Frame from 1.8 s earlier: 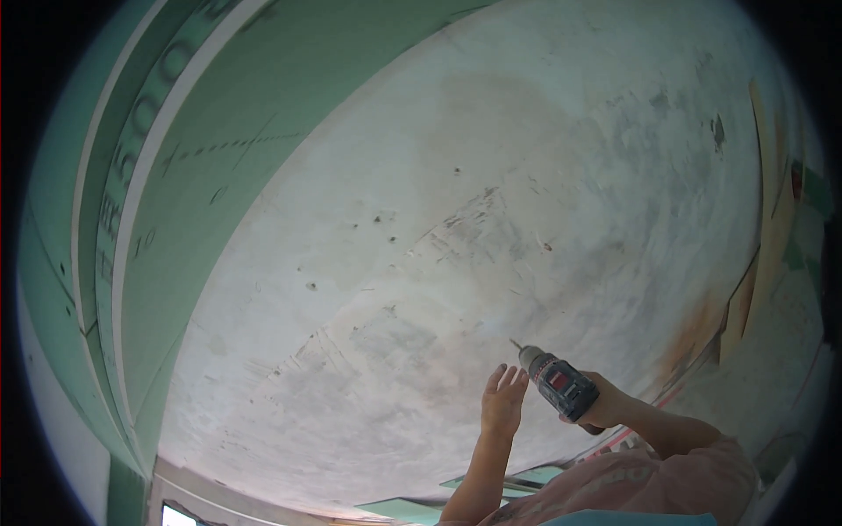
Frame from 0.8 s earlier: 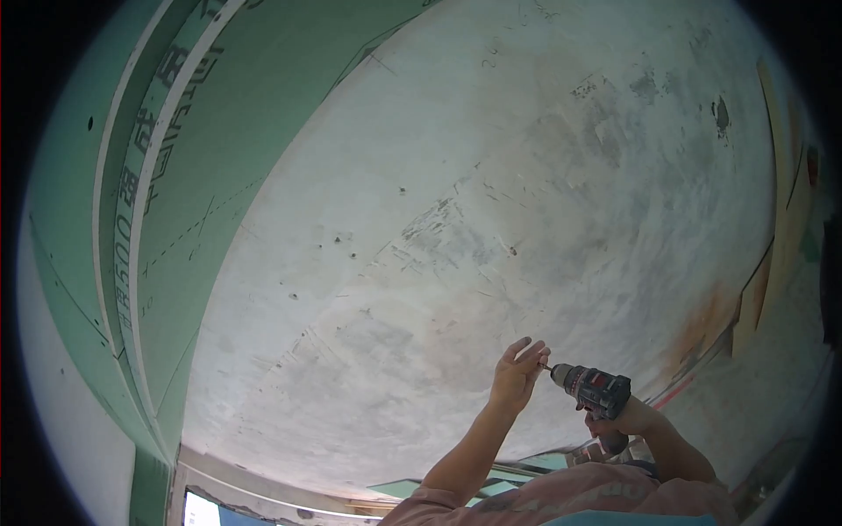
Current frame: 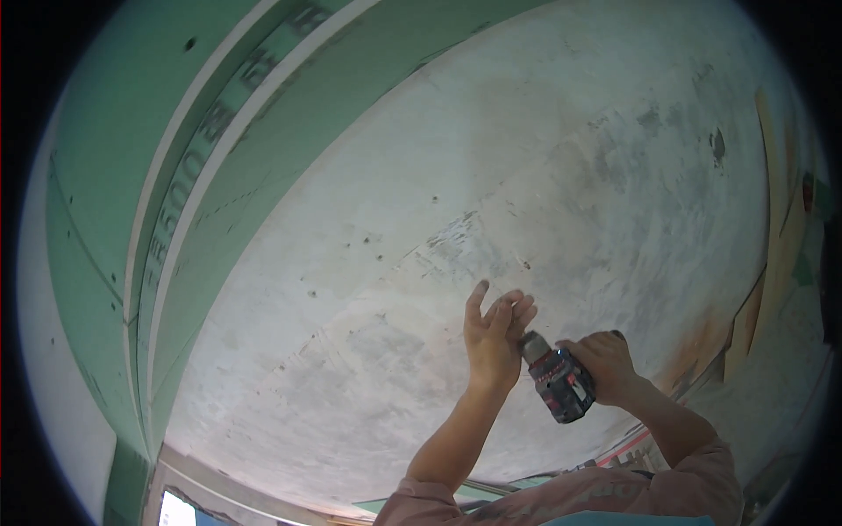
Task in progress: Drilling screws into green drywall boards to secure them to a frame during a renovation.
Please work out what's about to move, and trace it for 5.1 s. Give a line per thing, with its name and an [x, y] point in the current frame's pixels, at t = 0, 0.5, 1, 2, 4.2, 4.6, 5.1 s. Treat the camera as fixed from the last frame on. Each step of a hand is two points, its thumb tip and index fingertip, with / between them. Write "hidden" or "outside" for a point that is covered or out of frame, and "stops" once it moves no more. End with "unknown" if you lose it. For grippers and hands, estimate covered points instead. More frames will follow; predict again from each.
cordless drill: [559, 381] [419, 326] [339, 321] [329, 306] [566, 489] [573, 479] [575, 481]
drywall screw: [455, 332] [306, 254] [246, 245] [238, 236] hidden hidden hidden
left hand: [506, 302]/[488, 284] [436, 372]/[402, 321] [319, 343]/[319, 316] [302, 324]/[313, 305] [577, 521]/[577, 522] [630, 507]/[632, 508] [627, 504]/[623, 499]
right hand: [575, 372]/[563, 348] [451, 287]/[434, 272] [388, 285]/[357, 274] [379, 268]/[361, 264] [565, 482]/[552, 479] [571, 475]/[559, 471] [573, 474]/[562, 470]

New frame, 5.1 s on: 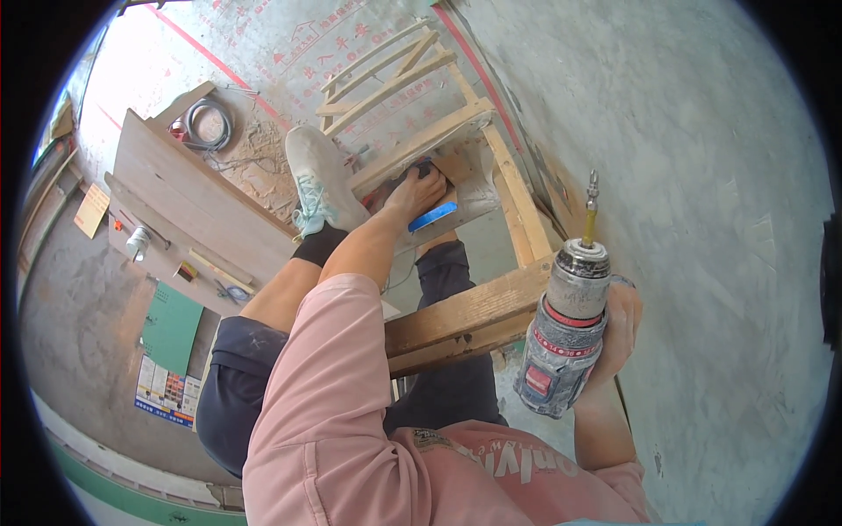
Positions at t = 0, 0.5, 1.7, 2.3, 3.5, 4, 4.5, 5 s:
cordless drill: [562, 348] [556, 352] [542, 355] [535, 356] [630, 453] [670, 460] [670, 515] hidden
handful of black screws: hidden hidden hidden [420, 193] outside hidden hidden hidden
left hand: [429, 195]/[438, 182] [423, 203]/[426, 197] [426, 197]/[426, 198] [412, 203]/[411, 204] outside unknown
right hand: [572, 303]/[596, 281] [565, 312]/[592, 280] [556, 319]/[585, 278] [556, 319]/[584, 279] [607, 465]/[634, 449] [643, 474]/[653, 460] [657, 519]/[669, 517] unknown

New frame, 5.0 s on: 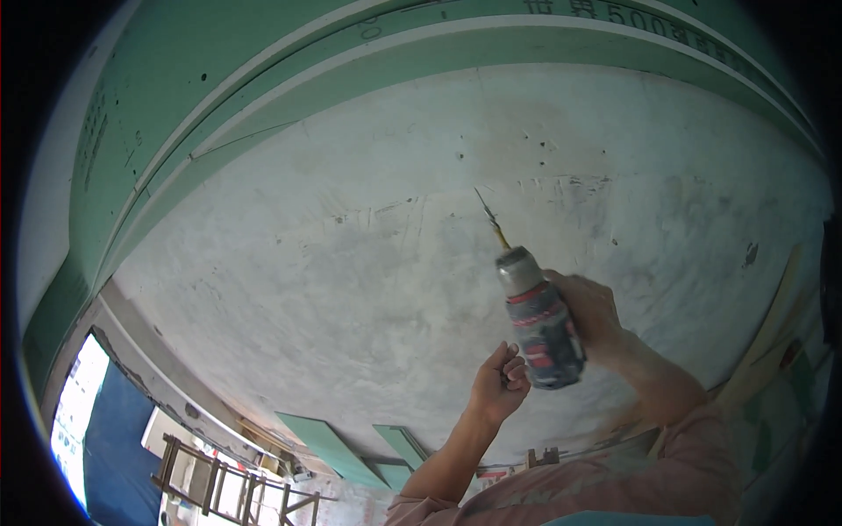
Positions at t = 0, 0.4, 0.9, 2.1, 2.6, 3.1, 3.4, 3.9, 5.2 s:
cordless drill: [543, 329] [449, 255] [433, 235] [420, 214] [416, 207] [416, 205] [414, 207] [411, 208] [516, 342]
drywall screw: [479, 196] [387, 97] [379, 78] [373, 66] [372, 63] hidden hidden hidden hidden
left hand: [499, 341]/[511, 347] [463, 330]/[460, 285] [447, 276]/[443, 256] [437, 241]/[439, 241] [428, 232]/[436, 239] [426, 231]/[434, 235] [425, 235]/[436, 233] [419, 236]/[436, 235] [461, 406]/[473, 405]
right hand: [540, 324]/[539, 279] [482, 228]/[479, 198] [466, 210]/[465, 184] [456, 193]/[462, 178] [458, 187]/[462, 173] [467, 183]/[465, 168] [468, 184]/[467, 171] [472, 190]/[462, 160] [520, 344]/[519, 323]

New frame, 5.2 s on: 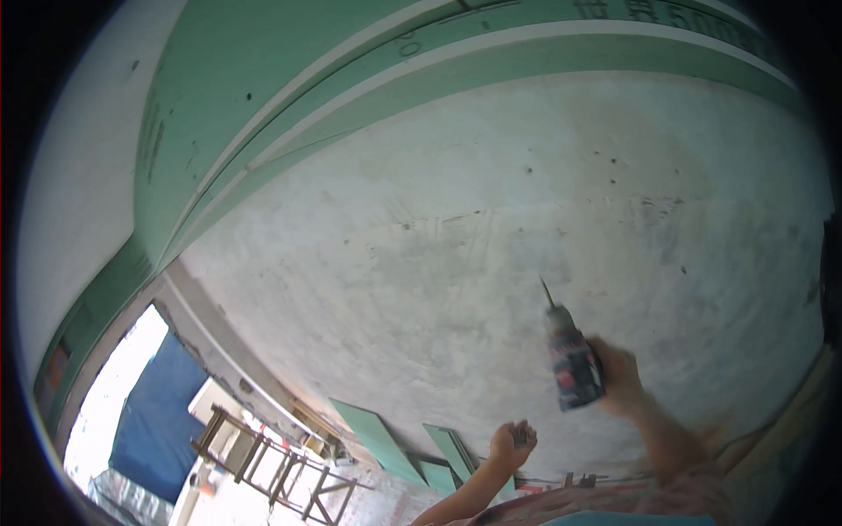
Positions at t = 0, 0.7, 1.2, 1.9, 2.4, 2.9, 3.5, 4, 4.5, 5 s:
cordless drill: [575, 368] [627, 414] [617, 411] [633, 415] [674, 340] [674, 257] [678, 249] [672, 248] [677, 243] [677, 232]
handful of black screws: [521, 434] [574, 413] [560, 402] [580, 394] hidden hidden hidden hidden hidden [645, 291]
drywall screw: hidden hidden [570, 386] [586, 381] [675, 200] [647, 62] [647, 57] [643, 64] [645, 57] [639, 53]
left hand: [512, 420]/[524, 420] [575, 390]/[577, 399] [563, 387]/[565, 387] [584, 371]/[583, 379] [649, 323]/[651, 300] [678, 334]/[661, 269] [631, 234]/[632, 202] [674, 70]/[676, 84] [683, 157]/[643, 120] [695, 296]/[655, 220]
right hand: [578, 370]/[581, 349] [605, 450]/[603, 431] [596, 447]/[594, 430] [609, 445]/[610, 427] [683, 315]/[694, 294] [692, 231]/[708, 202] [700, 220]/[714, 192] [693, 223]/[709, 197] [695, 214]/[710, 196] [694, 210]/[707, 195]

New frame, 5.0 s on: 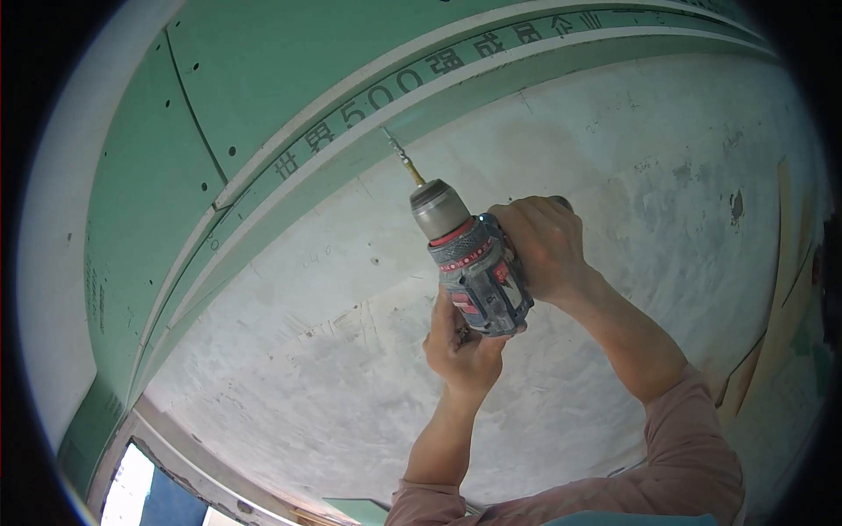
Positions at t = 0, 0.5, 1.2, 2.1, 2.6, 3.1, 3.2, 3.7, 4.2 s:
cordless drill: [479, 272] [475, 272] [563, 449] [552, 445] [497, 424] [366, 354] [356, 350] [349, 343] [339, 343]
handful of black screws: [463, 337] [460, 337] [506, 461] [492, 454] hidden hidden hidden hidden hidden
drywall screw: hidden hidden hidden [493, 432] [418, 375] [271, 253] [262, 242] [259, 233] [258, 230]
left hand: [523, 317]/[453, 273] [496, 329]/[457, 287] [506, 445]/[511, 443] [485, 434]/[490, 435] [432, 387]/[440, 396] [372, 415]/[385, 372] [368, 412]/[374, 366] [357, 408]/[365, 356] [342, 406]/[353, 356]
right hand: [496, 241]/[498, 223] [509, 243]/[507, 214] [557, 476]/[554, 463] [550, 474]/[544, 466] [506, 414]/[496, 400] [381, 321]/[370, 304] [370, 321]/[360, 301] [364, 316]/[354, 295] [353, 317]/[348, 299]

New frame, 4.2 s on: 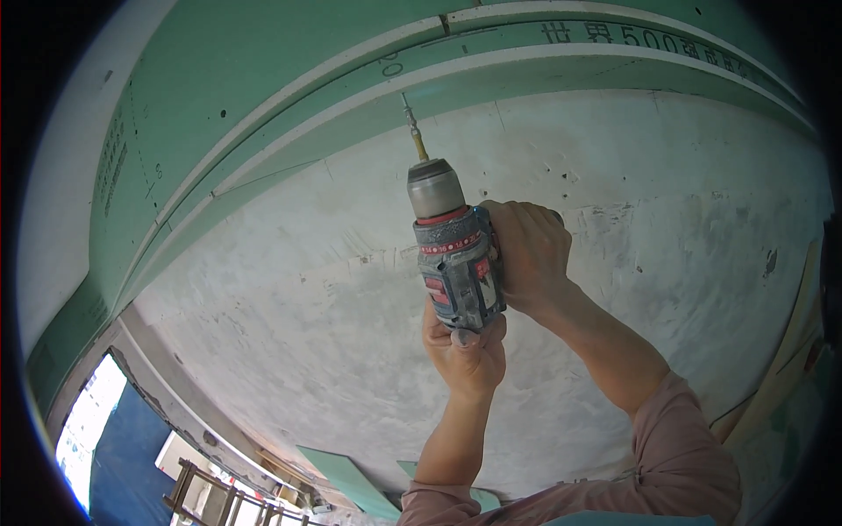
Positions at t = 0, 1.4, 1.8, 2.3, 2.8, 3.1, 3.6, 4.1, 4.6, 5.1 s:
cordless drill: [459, 263] [454, 246] [455, 245] [456, 249] [523, 304] [521, 272] [445, 255] [419, 258] [422, 266] [492, 298]
drywall screw: hidden hidden hidden hidden hidden hidden hidden hidden [366, 112] [393, 177]
left hand: [460, 341]/[463, 285] [443, 326]/[460, 271] [446, 333]/[462, 271] [439, 334]/[457, 271] [431, 264]/[457, 244] [432, 219]/[458, 208] [372, 183]/[408, 186] [360, 178]/[386, 172] [357, 121]/[378, 119] [396, 181]/[416, 182]
right hand: [478, 239]/[486, 214] [486, 220]/[493, 197] [490, 220]/[495, 197] [494, 225]/[493, 188] [489, 334]/[485, 294] [481, 292]/[489, 255] [457, 238]/[465, 197] [421, 250]/[426, 215] [401, 272]/[411, 234] [473, 297]/[478, 249]

